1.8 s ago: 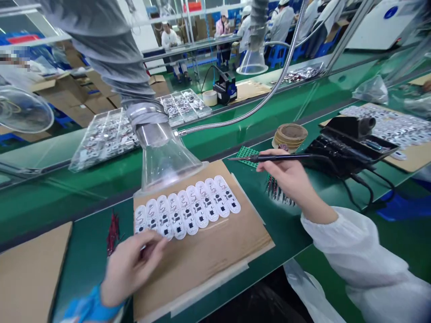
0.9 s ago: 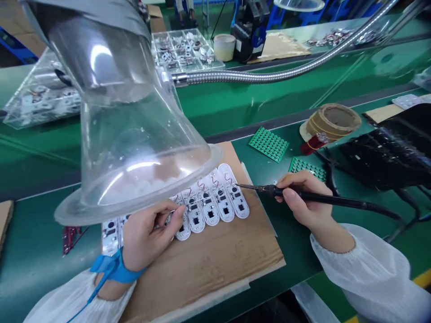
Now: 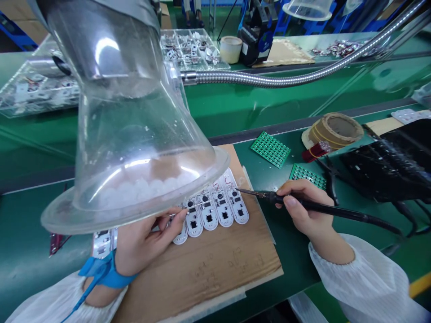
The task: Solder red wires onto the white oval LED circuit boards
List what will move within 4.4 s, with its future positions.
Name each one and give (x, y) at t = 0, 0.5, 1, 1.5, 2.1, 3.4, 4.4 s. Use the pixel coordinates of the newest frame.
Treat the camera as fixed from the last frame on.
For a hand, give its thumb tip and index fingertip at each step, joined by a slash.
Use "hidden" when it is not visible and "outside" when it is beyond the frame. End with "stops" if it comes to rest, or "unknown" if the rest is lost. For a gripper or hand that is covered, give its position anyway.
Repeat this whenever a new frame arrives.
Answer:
black soldering iron: (298, 202) (294, 203) (291, 205) (290, 207) (279, 208) (274, 209) (265, 212)
thin silver solder wire: (189, 208) (187, 209) (191, 207) (180, 203) (180, 202) (182, 201) (163, 205)
left hand: (179, 212)/(179, 214) (178, 211)/(178, 213) (184, 208)/(183, 211) (172, 204)/(168, 211) (175, 204)/(171, 213) (177, 201)/(175, 211) (159, 200)/(143, 220)
right hand: (284, 194)/(280, 194) (276, 197)/(275, 196) (273, 199)/(271, 198) (276, 198)/(272, 197) (261, 201)/(259, 199) (255, 201)/(254, 201) (247, 203)/(245, 202)

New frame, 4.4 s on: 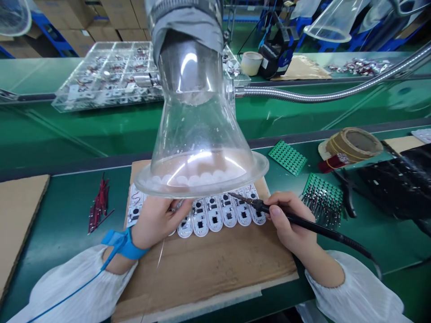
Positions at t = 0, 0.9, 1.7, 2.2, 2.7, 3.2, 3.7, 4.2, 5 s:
black soldering iron: (286, 215) (282, 215) (282, 217) (270, 221) (267, 222) (270, 222) (261, 221) (277, 223) (256, 247)
thin silver solder wire: (192, 199) (191, 201) (190, 196) (188, 196) (191, 196) (189, 195) (191, 195) (191, 194) (162, 252)
left hand: (189, 194)/(175, 210) (190, 194)/(175, 211) (188, 192)/(173, 208) (185, 191)/(172, 207) (189, 193)/(185, 202) (184, 191)/(184, 197) (187, 192)/(184, 200) (188, 194)/(189, 200) (152, 255)/(158, 254)
right hand: (269, 205)/(265, 205) (263, 206)/(262, 204) (267, 208)/(265, 207) (252, 211)/(251, 209) (248, 211)/(248, 210) (253, 212)/(254, 208) (243, 215)/(244, 210) (262, 218)/(259, 207) (237, 237)/(230, 235)

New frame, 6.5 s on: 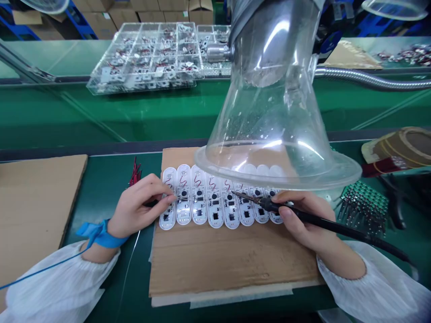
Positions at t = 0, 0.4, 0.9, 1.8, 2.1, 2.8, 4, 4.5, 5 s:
black soldering iron: (296, 214) (295, 216) (293, 217) (286, 219) (298, 213) (275, 216) (268, 217) (264, 218) (263, 212)
thin silver solder wire: (176, 196) (178, 198) (176, 197) (171, 193) (162, 192) (167, 192) (166, 192) (167, 192) (157, 187)
left hand: (173, 195)/(173, 197) (176, 196)/(176, 197) (173, 195)/(173, 196) (169, 192)/(168, 194) (161, 192)/(160, 193) (164, 192)/(163, 193) (163, 191)/(163, 194) (163, 191)/(163, 193) (155, 187)/(154, 190)
right hand: (276, 206)/(275, 203) (275, 206)/(274, 205) (278, 209)/(272, 207) (269, 211)/(267, 207) (283, 203)/(277, 201) (258, 203)/(254, 203) (250, 208)/(249, 204) (247, 207)/(248, 205) (245, 205)/(244, 199)

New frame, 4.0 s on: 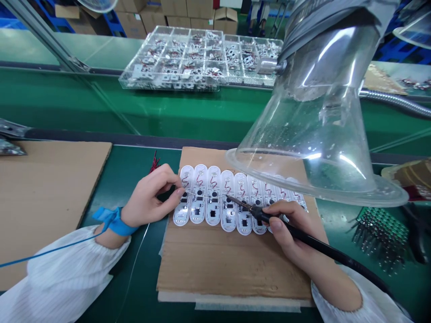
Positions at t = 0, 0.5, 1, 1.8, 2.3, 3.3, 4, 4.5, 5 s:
black soldering iron: (286, 228) (283, 229) (281, 222) (268, 221) (267, 219) (271, 223) (252, 221) (256, 221) (244, 217)
thin silver solder wire: (185, 188) (185, 189) (178, 183) (182, 183) (177, 183) (173, 182) stops
left hand: (182, 187)/(182, 190) (182, 187)/(182, 189) (175, 182)/(176, 185) (179, 183)/(180, 186) (175, 182)/(175, 186) (171, 180)/(168, 186) stops
right hand: (267, 216)/(265, 213) (266, 216)/(264, 213) (263, 213)/(262, 207) (252, 211)/(251, 205) (249, 209)/(248, 204) (253, 209)/(251, 205) (232, 207)/(231, 203) (237, 207)/(236, 204) (226, 206)/(227, 204)

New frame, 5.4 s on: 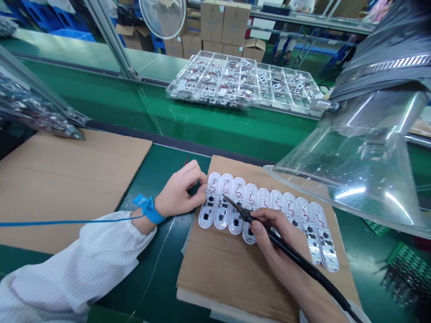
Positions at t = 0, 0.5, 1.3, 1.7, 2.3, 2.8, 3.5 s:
black soldering iron: (272, 236) (287, 231) (264, 229) (264, 230) (260, 229) (255, 231) outside
thin silver solder wire: (207, 186) (198, 179) (201, 182) (201, 182) (200, 181) (200, 181) hidden
left hand: (203, 183)/(203, 188) (196, 179)/(194, 184) stops
right hand: (252, 220)/(251, 217) (268, 216)/(265, 212) (245, 214)/(242, 211) (246, 215)/(244, 212) (240, 214)/(239, 211) (236, 217)/(235, 213) outside

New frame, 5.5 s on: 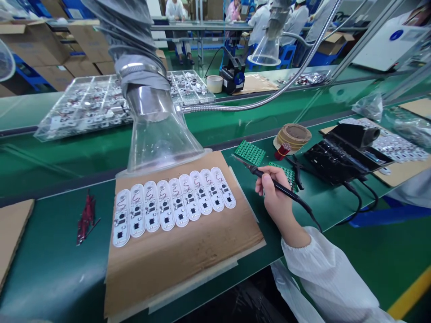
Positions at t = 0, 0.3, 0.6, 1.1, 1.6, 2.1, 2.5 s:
black soldering iron: (275, 184) (274, 184) (273, 184) (269, 183) (264, 184) stops
thin silver solder wire: hidden hidden hidden (122, 321) outside outside outside
right hand: (264, 173)/(259, 172) (263, 174)/(258, 172) (262, 175)/(258, 172) (258, 174)/(255, 171) (254, 177)/(251, 173) stops

